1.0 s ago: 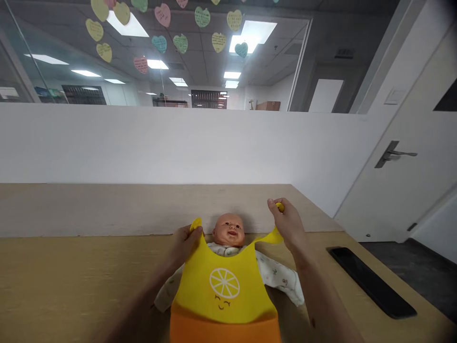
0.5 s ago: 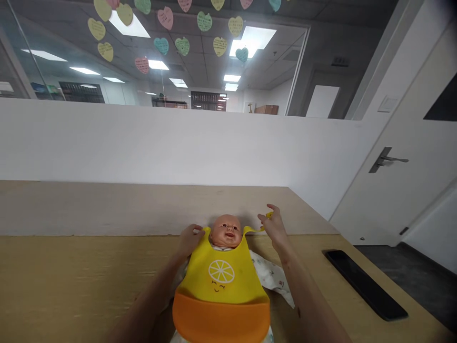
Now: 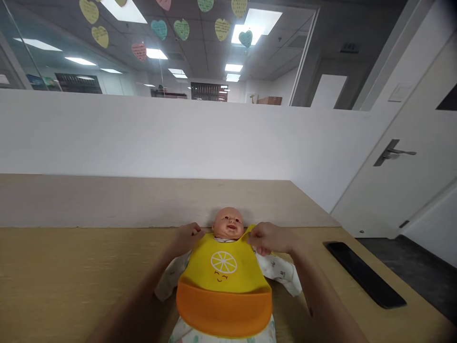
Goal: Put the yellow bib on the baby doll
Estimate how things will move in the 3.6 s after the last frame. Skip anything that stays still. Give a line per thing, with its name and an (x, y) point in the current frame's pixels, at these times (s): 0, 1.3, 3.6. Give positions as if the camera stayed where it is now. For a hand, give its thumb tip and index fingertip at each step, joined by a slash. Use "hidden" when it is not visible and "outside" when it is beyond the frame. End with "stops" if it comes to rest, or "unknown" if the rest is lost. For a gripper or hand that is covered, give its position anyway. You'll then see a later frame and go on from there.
yellow bib with orange pocket: (224, 278) (228, 277) (238, 308)
baby doll in white pajamas: (226, 272) (226, 272) (248, 289)
left hand: (203, 232)/(200, 237) (203, 236)/(209, 232) (238, 240)/(241, 226)
right hand: (249, 237)/(258, 246) (257, 232)/(251, 231) unknown

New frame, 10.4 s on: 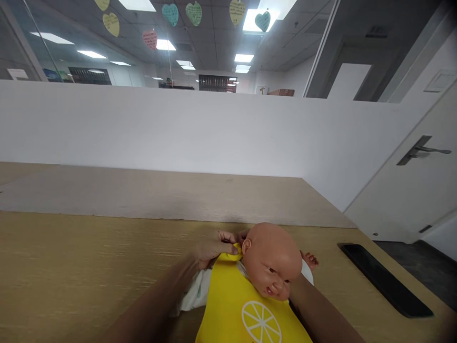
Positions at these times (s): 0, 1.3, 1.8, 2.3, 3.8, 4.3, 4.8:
baby doll in white pajamas: (257, 295) (251, 292) (250, 292) (244, 291) (244, 292) (244, 292) (244, 314)
left hand: (240, 255)/(236, 250) (230, 242)/(234, 238) (236, 251)/(241, 236) (229, 242)/(231, 241) unknown

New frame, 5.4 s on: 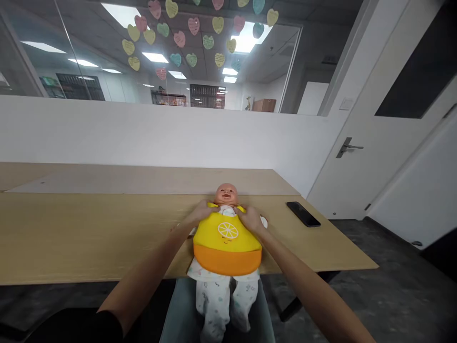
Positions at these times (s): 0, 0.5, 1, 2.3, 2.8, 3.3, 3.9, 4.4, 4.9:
yellow bib with orange pocket: (228, 241) outside outside outside outside outside outside outside outside
baby doll in white pajamas: (227, 248) outside outside outside outside outside outside outside outside
left hand: (223, 211)/(221, 208) (210, 312)/(209, 275) outside/(228, 325) outside outside outside outside outside outside
right hand: (235, 209)/(236, 209) (258, 323)/(259, 291) (254, 289)/(248, 293) outside outside outside (241, 335)/outside (241, 307)/(234, 324) (243, 298)/(252, 314)

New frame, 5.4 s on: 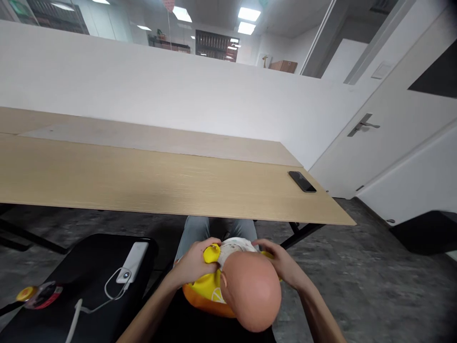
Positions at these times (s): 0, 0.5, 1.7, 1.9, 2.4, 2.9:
yellow bib with orange pocket: (208, 291) (205, 286) (204, 281) (204, 283) (201, 286) (196, 286)
baby doll in white pajamas: (232, 282) (227, 271) (226, 271) (225, 269) (220, 267) (217, 269)
left hand: (216, 268)/(225, 248) (209, 265)/(213, 239) (206, 249)/(207, 247) (203, 253)/(196, 255) (206, 250)/(209, 233) unknown
right hand: (257, 255)/(255, 247) (249, 263)/(246, 260) unknown

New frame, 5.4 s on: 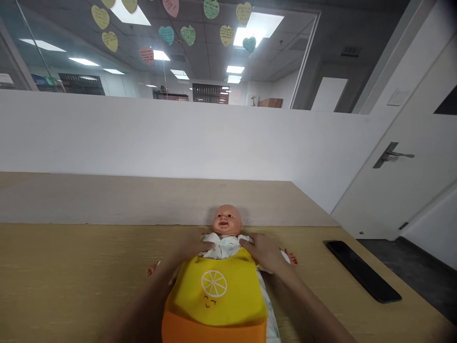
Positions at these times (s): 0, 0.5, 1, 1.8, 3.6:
yellow bib with orange pocket: (214, 297) (217, 294) (213, 293) (214, 292) (228, 274)
left hand: (213, 244)/(212, 238) (209, 222)/(207, 219) (199, 229)/(192, 239) (197, 239)/(199, 234) (212, 234)/(210, 239)
right hand: (243, 239)/(247, 244) (268, 200)/(275, 212) (260, 210)/(264, 212) (240, 247)/(239, 244) (244, 228)/(245, 217)

